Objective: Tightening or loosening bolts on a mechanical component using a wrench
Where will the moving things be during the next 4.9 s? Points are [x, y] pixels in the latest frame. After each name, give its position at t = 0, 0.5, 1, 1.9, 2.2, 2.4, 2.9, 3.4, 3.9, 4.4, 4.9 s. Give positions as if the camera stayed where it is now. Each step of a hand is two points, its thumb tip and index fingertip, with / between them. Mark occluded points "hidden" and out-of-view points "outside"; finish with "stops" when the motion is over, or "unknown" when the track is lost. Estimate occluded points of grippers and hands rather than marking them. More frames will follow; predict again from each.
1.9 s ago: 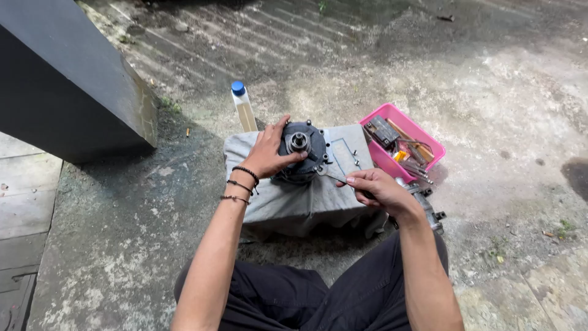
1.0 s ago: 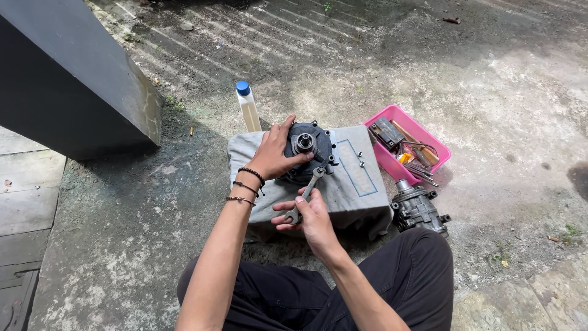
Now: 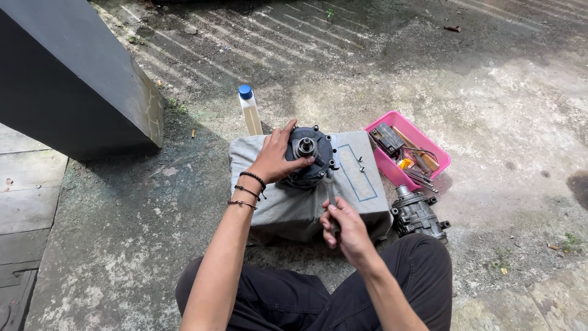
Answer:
steel open-ended wrench: [332, 204] [313, 201] [304, 197] [364, 190] [326, 208] [310, 204] [312, 199] [360, 164] [317, 201] [319, 200] [350, 189]
right hand: [332, 204]/[325, 203] [315, 197]/[309, 199] [300, 192]/[296, 193] [369, 185]/[357, 186] [324, 210]/[324, 200] [306, 206]/[308, 198] [309, 199]/[311, 192] [364, 164]/[357, 163] [315, 206]/[317, 196] [317, 200]/[318, 191] [355, 189]/[346, 184]

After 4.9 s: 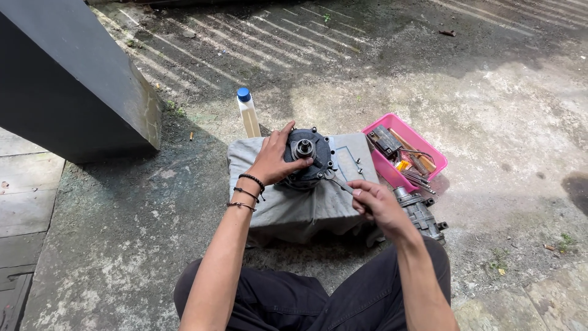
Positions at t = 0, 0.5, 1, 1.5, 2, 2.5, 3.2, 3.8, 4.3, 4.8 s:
steel open-ended wrench: [350, 190] [312, 210] [301, 195] [298, 189] [345, 192] [314, 207] [299, 196] [296, 190] [292, 183] [291, 180]
right hand: [354, 190]/[345, 185] [313, 209]/[310, 206] [298, 193]/[300, 191] [295, 186]/[297, 184] [356, 192]/[346, 191] [315, 214]/[309, 198] [295, 198]/[299, 192] [292, 191]/[298, 186] [289, 182]/[293, 181] [287, 181]/[288, 183]

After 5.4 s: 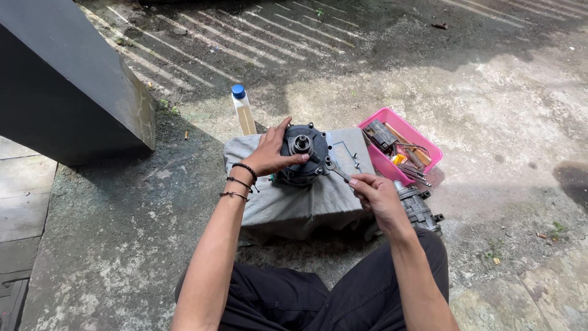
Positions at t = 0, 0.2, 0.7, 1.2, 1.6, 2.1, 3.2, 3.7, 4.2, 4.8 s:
steel open-ended wrench: [349, 180] [348, 189] [335, 172] [365, 159] [354, 177] [348, 183] [346, 184] [346, 184] [346, 184] [341, 181]
left hand: [309, 157]/[289, 117] [310, 159]/[290, 118] [309, 160]/[291, 118] [310, 159]/[291, 118] [311, 158]/[288, 117] [269, 178]/[252, 154] [279, 192]/[264, 172] [277, 189]/[265, 171] [273, 185]/[263, 165] [290, 186]/[285, 124]
right hand: [353, 180]/[349, 179] [353, 190]/[345, 185] [314, 178]/[325, 169] [351, 157]/[354, 156] [346, 174]/[350, 172] [340, 180]/[343, 175] unknown

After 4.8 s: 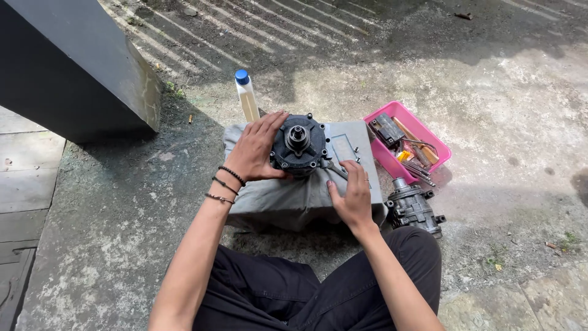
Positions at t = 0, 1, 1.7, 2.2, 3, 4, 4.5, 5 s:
steel open-ended wrench: [341, 174] [345, 176] [347, 177] [345, 175] [342, 173] [325, 198] [303, 188] [305, 185]
left hand: [288, 176]/[287, 113] [284, 162]/[284, 108] [302, 156]/[271, 113] [325, 166]/[279, 124] [308, 175]/[267, 141] [311, 142]/[292, 121] [314, 149]/[291, 124] [328, 143]/[286, 115]
right hand: [330, 180]/[340, 162] [327, 185]/[333, 171] [326, 184]/[333, 170] [325, 183]/[333, 169] [336, 178]/[342, 169] [326, 190]/[322, 192] [305, 180]/[300, 180] [307, 175]/[300, 176]

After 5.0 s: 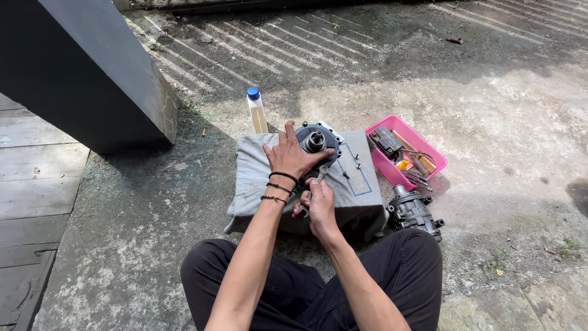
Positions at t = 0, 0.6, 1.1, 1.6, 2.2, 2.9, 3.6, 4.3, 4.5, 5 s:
steel open-ended wrench: [311, 191] [312, 189] [321, 191] [354, 156] [335, 198] [312, 194] [370, 179] [321, 197] [318, 199] [316, 199]
left hand: [333, 150]/[295, 126] [332, 141]/[300, 110] [328, 142]/[325, 126] [327, 143]/[325, 126] [324, 130]/[324, 125] [331, 140]/[322, 128] [331, 147]/[323, 129] stops
right hand: [313, 182]/[307, 182] [311, 183]/[304, 185] [317, 184]/[313, 192] [352, 153]/[359, 161] [336, 196]/[328, 194] [314, 186]/[309, 184] [367, 171]/[360, 178] [322, 193]/[315, 190] stops

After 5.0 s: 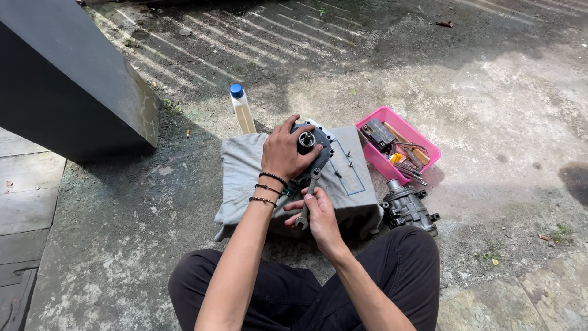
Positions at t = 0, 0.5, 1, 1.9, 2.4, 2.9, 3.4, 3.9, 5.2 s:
steel open-ended wrench: [308, 200] [309, 197] [355, 171] [305, 196] [324, 193] [345, 194] [307, 196] [300, 191] [314, 202]
left hand: [319, 146]/[313, 127] [316, 150]/[314, 128] [309, 152]/[313, 129] [314, 147]/[313, 131] [300, 129]/[312, 130] stops
right hand: [310, 194]/[305, 191] [310, 192]/[304, 190] [352, 171]/[346, 169] [305, 189]/[302, 185] [319, 182]/[315, 183] [348, 191]/[338, 184] [308, 194]/[305, 189] [300, 185]/[295, 185] [315, 207]/[311, 201]

